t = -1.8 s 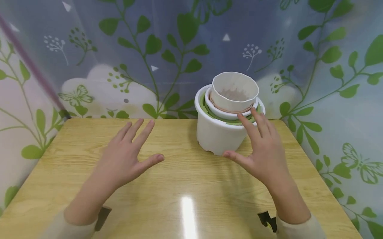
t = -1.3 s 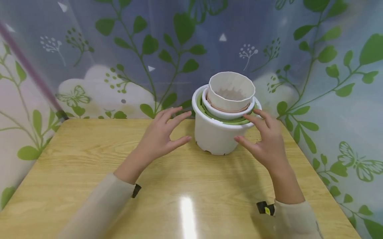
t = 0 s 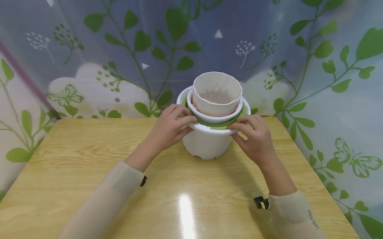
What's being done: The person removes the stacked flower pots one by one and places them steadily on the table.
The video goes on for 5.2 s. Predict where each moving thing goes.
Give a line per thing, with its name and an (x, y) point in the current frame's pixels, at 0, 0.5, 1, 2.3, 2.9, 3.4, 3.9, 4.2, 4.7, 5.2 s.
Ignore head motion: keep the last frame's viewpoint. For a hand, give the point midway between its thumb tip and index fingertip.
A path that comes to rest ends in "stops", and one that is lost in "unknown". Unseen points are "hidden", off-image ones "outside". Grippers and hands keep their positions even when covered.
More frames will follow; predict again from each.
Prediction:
cream faceted flower pot: (217, 95) (201, 99) (184, 105) (164, 119) (162, 119) (162, 118) (164, 113) (171, 105) (207, 90) (235, 98)
orange faceted flower pot: (214, 115) (199, 121) (184, 127) (165, 145) (164, 126) stops
medium white round flower pot: (214, 119) (199, 125) (183, 132) (163, 151) stops
smaller green flower pot: (213, 124) (198, 131) (183, 138) (164, 157) stops
larger green flower pot: (213, 127) (198, 135) (183, 142) (165, 162) stops
large white round flower pot: (209, 139) (196, 145) (183, 153) (165, 171) stops
left hand: (195, 125) (180, 132) (165, 141) (146, 160) stops
right hand: (228, 129) (214, 134) (203, 140) (185, 160) (173, 134) (172, 135) (175, 134) (185, 130) (217, 125) (234, 122)

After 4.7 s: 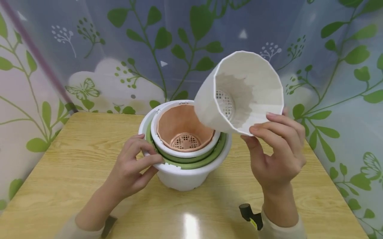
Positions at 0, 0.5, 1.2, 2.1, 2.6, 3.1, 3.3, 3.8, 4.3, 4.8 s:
cream faceted flower pot: (239, 94) (265, 104) (268, 119) (271, 125) (276, 127) (280, 128) (281, 128) (284, 128) (286, 126) (286, 124)
right hand: (247, 132) (261, 129) (262, 129) (269, 135) (274, 135) (278, 135) (279, 136) (283, 134) (283, 131) (282, 129)

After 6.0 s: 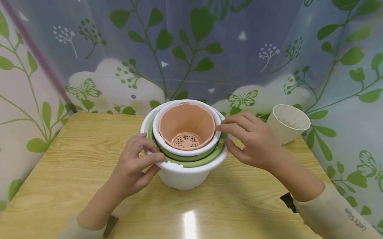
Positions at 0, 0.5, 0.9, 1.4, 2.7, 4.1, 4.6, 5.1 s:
orange faceted flower pot: (187, 127) (187, 127) (186, 127) (187, 127) (188, 122) (223, 89) (247, 86) (257, 92)
right hand: (220, 134) (195, 150) (189, 151) (191, 151) (199, 137) (240, 111) (261, 106) (266, 105)

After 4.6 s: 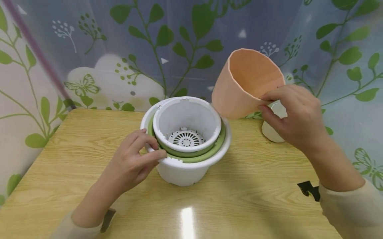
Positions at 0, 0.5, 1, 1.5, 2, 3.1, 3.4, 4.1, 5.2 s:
orange faceted flower pot: (247, 84) (256, 89) (253, 102) (251, 108) (249, 115) (251, 118) (251, 120) (250, 119) (251, 117)
right hand: (260, 103) (265, 102) (259, 110) (255, 115) (254, 120) (253, 125) (253, 126) (252, 125) (243, 120)

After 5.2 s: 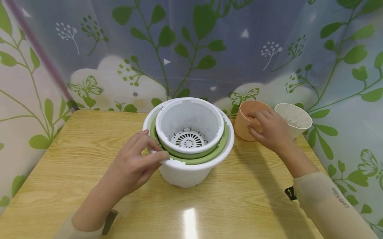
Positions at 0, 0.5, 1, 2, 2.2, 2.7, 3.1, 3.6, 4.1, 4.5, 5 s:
medium white round flower pot: (190, 127) (190, 127) (190, 127) (190, 127) (188, 128) (188, 127) (188, 127) (189, 127) (189, 126) (189, 123) (191, 119)
right hand: (246, 121) (230, 121) (217, 135) (202, 142) (202, 142) (201, 144) (201, 145) (202, 144) (201, 144) (203, 141) (207, 135)

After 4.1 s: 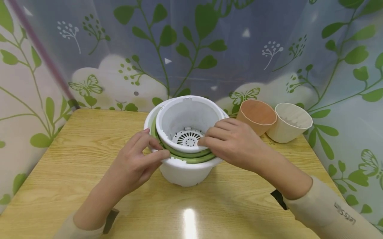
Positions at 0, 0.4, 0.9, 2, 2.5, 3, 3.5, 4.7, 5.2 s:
medium white round flower pot: (190, 125) (191, 122) (192, 118) (210, 90) (228, 75) (242, 71) (247, 73) (245, 81) (237, 88)
smaller green flower pot: (189, 155) (189, 155) (189, 155) (189, 155) (189, 155) (189, 155) (189, 155) (189, 155) (189, 133)
right hand: (202, 143) (204, 140) (209, 134) (226, 118) (243, 104) (252, 96) (257, 94) (252, 98) (241, 103)

